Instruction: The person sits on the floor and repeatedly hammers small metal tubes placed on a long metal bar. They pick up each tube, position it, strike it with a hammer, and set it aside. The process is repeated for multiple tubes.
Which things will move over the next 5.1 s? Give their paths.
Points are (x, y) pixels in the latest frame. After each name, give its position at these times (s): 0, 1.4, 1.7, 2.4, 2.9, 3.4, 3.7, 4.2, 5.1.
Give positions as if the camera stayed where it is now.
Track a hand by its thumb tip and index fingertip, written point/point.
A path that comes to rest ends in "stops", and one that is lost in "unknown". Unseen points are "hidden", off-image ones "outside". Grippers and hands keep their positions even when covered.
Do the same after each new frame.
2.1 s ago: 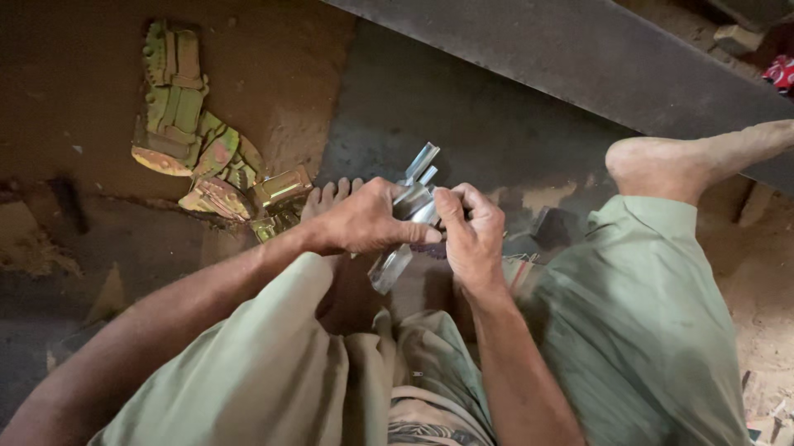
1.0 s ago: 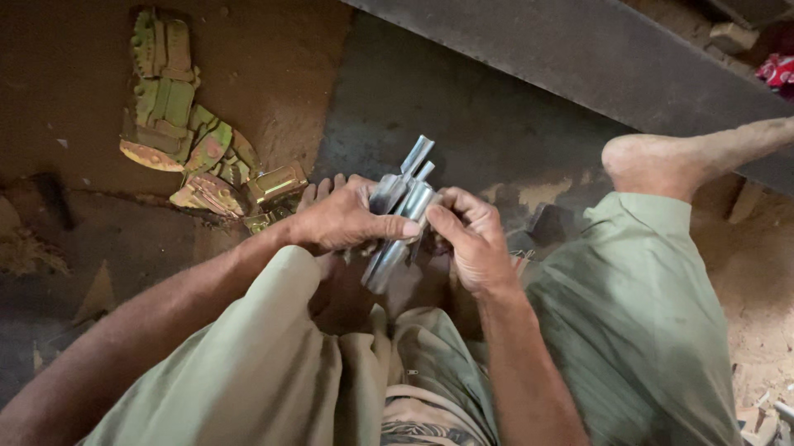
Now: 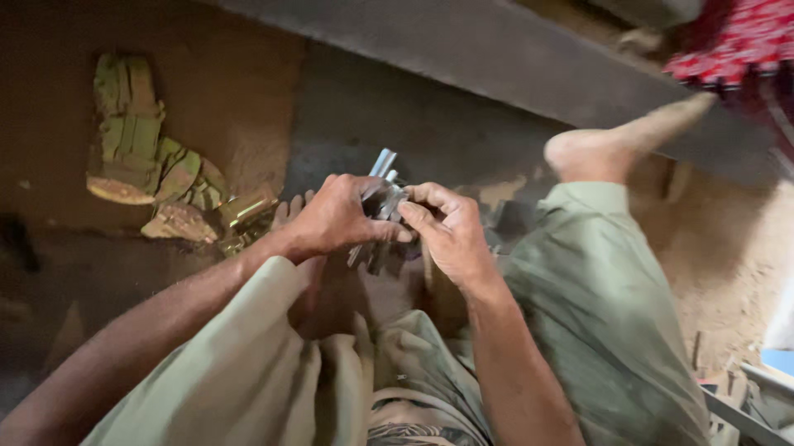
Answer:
notched silver metal tube: hidden hidden hidden (385, 234) (371, 253) (381, 226) (386, 227) (330, 155) (247, 16)
notched silver metal tube: hidden hidden (363, 224) (316, 133) stops
notched silver metal tube: hidden (380, 214) (383, 255) (443, 280) stops
left hand: (409, 236)/(397, 201) (410, 237)/(397, 212) (400, 251)/(399, 242) (397, 247)/(389, 224) (394, 239)/(397, 231) (396, 243)/(374, 217) (399, 237)/(393, 212) (320, 157)/(324, 167) (325, 198)/(304, 188)
right hand: (404, 205)/(397, 201) (407, 204)/(407, 214) (417, 227)/(413, 233) (392, 224)/(384, 232) (411, 213)/(409, 228) (399, 209)/(397, 207) (397, 198)/(410, 216) (460, 168)/(460, 172) (618, 229)/(621, 231)

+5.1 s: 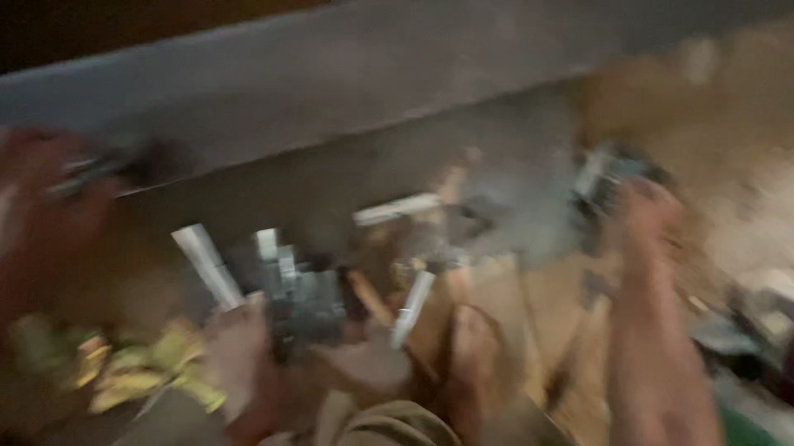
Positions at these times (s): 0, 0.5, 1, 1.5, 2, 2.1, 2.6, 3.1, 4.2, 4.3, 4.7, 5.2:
wooden-handled hammer: (375, 304) (375, 304) (375, 304) (375, 304) (423, 247) (416, 232) (172, 150) (225, 65) (262, 157) (259, 152) stops
notched silver metal tube: (87, 173) (147, 148) (143, 146) (135, 133) (86, 120) (82, 118) (84, 125) (78, 119) (161, 122) stops
notched silver metal tube: (412, 307) (412, 307) (412, 307) (415, 284) hidden hidden hidden (338, 349) hidden hidden hidden hidden
left hand: (261, 288)/(239, 285) (182, 163)/(150, 107) (172, 161)/(145, 118) (165, 145)/(134, 112) (121, 130)/(85, 96) (118, 127)/(81, 92) (117, 130)/(80, 92) (115, 128)/(69, 90) (183, 134)/(161, 98) (179, 139)/(160, 104) stops
right hand: (623, 174)/(633, 169) (563, 180)/(559, 174) (151, 136)/(151, 123) (368, 305)/(393, 295) (429, 280)/(447, 278) (415, 268)/(437, 279) (230, 194)/(266, 185) (245, 123)/(283, 133) (315, 214)/(344, 215) (309, 217)/(338, 217) (303, 212)/(340, 209) (314, 206)/(348, 206)

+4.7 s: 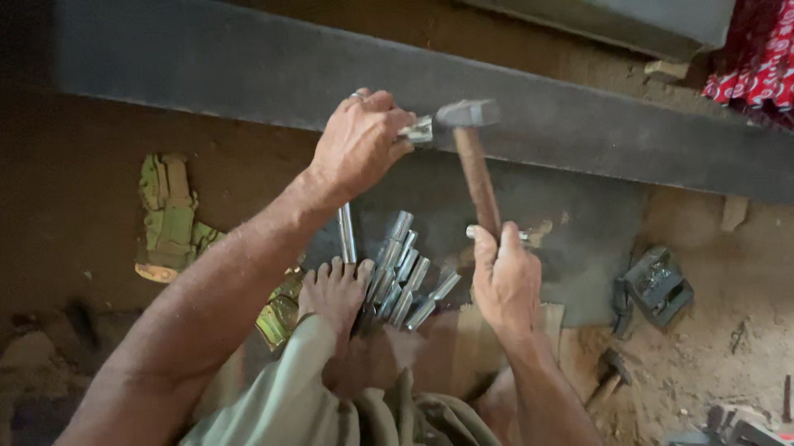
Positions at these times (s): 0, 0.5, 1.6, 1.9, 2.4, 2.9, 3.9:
wooden-handled hammer: (476, 173) (464, 174) (474, 280) (474, 280) (474, 280) (474, 280) (471, 165)
notched silver metal tube: (402, 129) (400, 128) (350, 107) (364, 124) (376, 119) (386, 104) (379, 111)
left hand: (408, 149)/(409, 124) (406, 146)/(407, 121) (309, 75)/(333, 41) (365, 137)/(377, 112) (387, 135)/(387, 101) (408, 115)/(403, 81) (394, 125)/(389, 97)
right hand: (476, 227)/(490, 235) (477, 226)/(489, 235) (490, 275)/(485, 280) (502, 233)/(493, 224) (461, 130)/(454, 123) (415, 95)/(428, 91) (471, 210)/(481, 213)

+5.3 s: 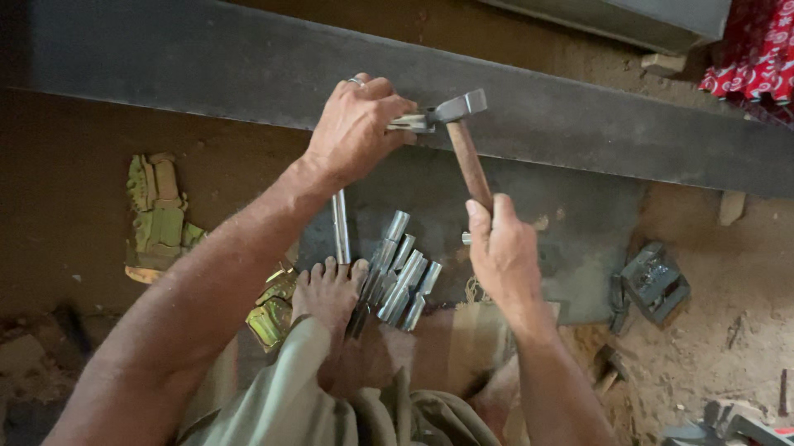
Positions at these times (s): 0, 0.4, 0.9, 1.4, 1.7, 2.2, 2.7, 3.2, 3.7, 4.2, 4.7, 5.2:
wooden-handled hammer: (470, 165) (472, 160) (495, 167) (497, 159) (542, 180) (544, 182) (544, 182) (549, 184) (451, 148) (498, 154) (507, 178) (509, 171)
notched silver metal tube: (398, 123) (399, 121) (404, 120) (391, 103) (151, 36) (154, 71) stops
notched silver metal tube: (340, 224) (340, 224) (340, 224) (340, 224) (340, 224) (343, 223) (372, 108) (368, 105) (370, 106) (380, 100) (411, 124) (412, 122)
left hand: (409, 138)/(411, 105) (410, 136)/(412, 106) (414, 135)/(415, 106) (407, 115)/(404, 77) (181, 14)/outside (334, 243)/(351, 233) (369, 131)/(358, 118) (381, 123)/(374, 88) (383, 118)/(376, 90) (393, 114)/(381, 84) (418, 141)/(415, 111) (417, 139)/(416, 108)
right hand: (476, 206)/(488, 214) (474, 203)/(486, 210) (497, 200)/(467, 225) (483, 170)/(476, 189) (537, 180)/(515, 208) (519, 211)/(519, 202) (417, 91)/(442, 97) (521, 224)/(549, 228) (461, 204)/(474, 206) (494, 213)/(508, 209) (507, 242)/(520, 239) (499, 226)/(512, 226)

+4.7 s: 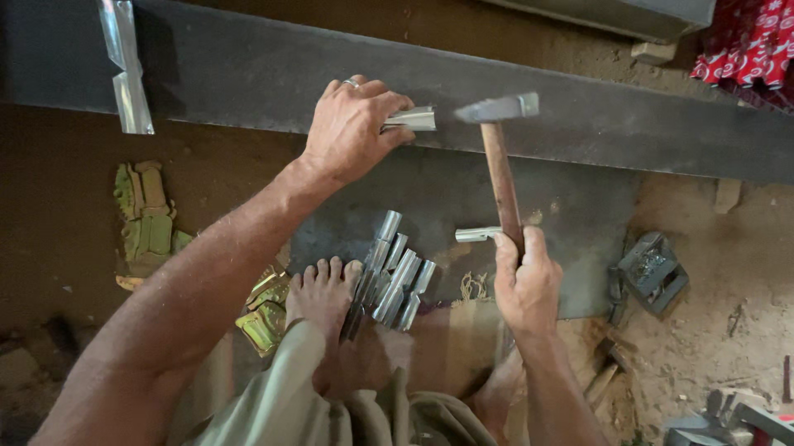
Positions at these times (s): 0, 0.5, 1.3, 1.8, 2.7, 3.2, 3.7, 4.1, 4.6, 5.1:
wooden-handled hammer: (500, 173) (502, 166) (611, 263) (529, 162) (529, 162) (535, 155) (439, 158) (475, 152) (483, 175) (488, 164)
notched silver metal tube: (401, 120) (401, 118) (404, 118) (362, 123) (365, 113) (362, 118) (359, 120) (369, 114) (386, 127) (389, 128)
left hand: (409, 138)/(404, 107) (408, 135)/(406, 104) (404, 141)/(403, 112) (346, 100)/(383, 81) (378, 129)/(374, 91) (375, 135)/(372, 105) (376, 131)/(372, 99) (381, 131)/(375, 100) (396, 144)/(396, 112) (395, 143)/(397, 114)
right hand: (502, 239)/(516, 235) (494, 223)/(507, 223) (518, 237)/(506, 249) (551, 177)/(543, 178) (392, 100)/(403, 92) (516, 188)/(547, 186) (453, 211)/(466, 210) (479, 209)/(488, 208) (488, 231)/(500, 225) (482, 224)/(494, 223)

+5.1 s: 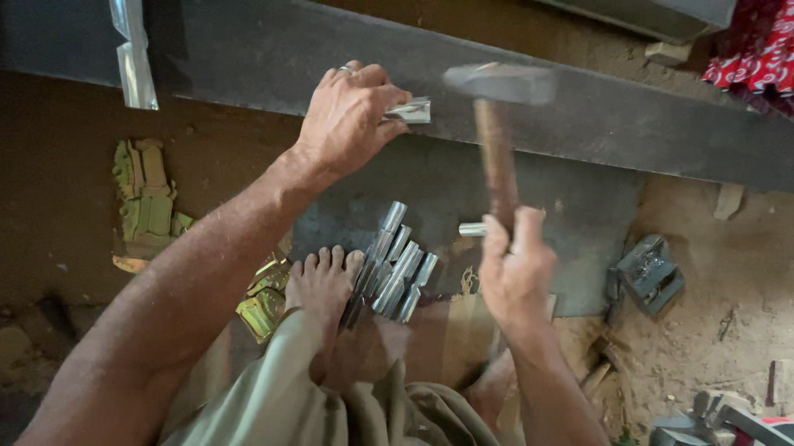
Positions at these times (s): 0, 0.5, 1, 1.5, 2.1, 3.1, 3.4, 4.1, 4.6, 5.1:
wooden-handled hammer: (498, 155) (516, 156) (535, 150) (548, 160) (548, 160) (548, 160) (548, 160) (462, 160) (529, 163) (497, 171)
notched silver metal tube: (397, 111) (401, 112) (304, 35) (222, 59) stops
notched silver metal tube: (474, 229) (474, 229) (474, 229) (510, 227) (421, 116) (404, 97) (392, 114) (394, 118) (412, 111) (419, 124)
left hand: (403, 128)/(406, 98) (403, 132)/(403, 103) (325, 40)/outside (255, 42)/outside (405, 132)/(398, 109) (405, 112)/(411, 75) (399, 129)/(399, 100) (400, 136)/(401, 102) (414, 130)/(410, 94) (416, 142)/(421, 109)
right hand: (488, 217)/(500, 217) (515, 215)/(504, 223) (524, 165)/(511, 193) (469, 237)/(471, 214) (476, 184)/(477, 162) (426, 83)/(441, 78) (529, 155)/(568, 149) (466, 207)/(481, 207) (518, 214)/(520, 223) (496, 216)/(509, 215)

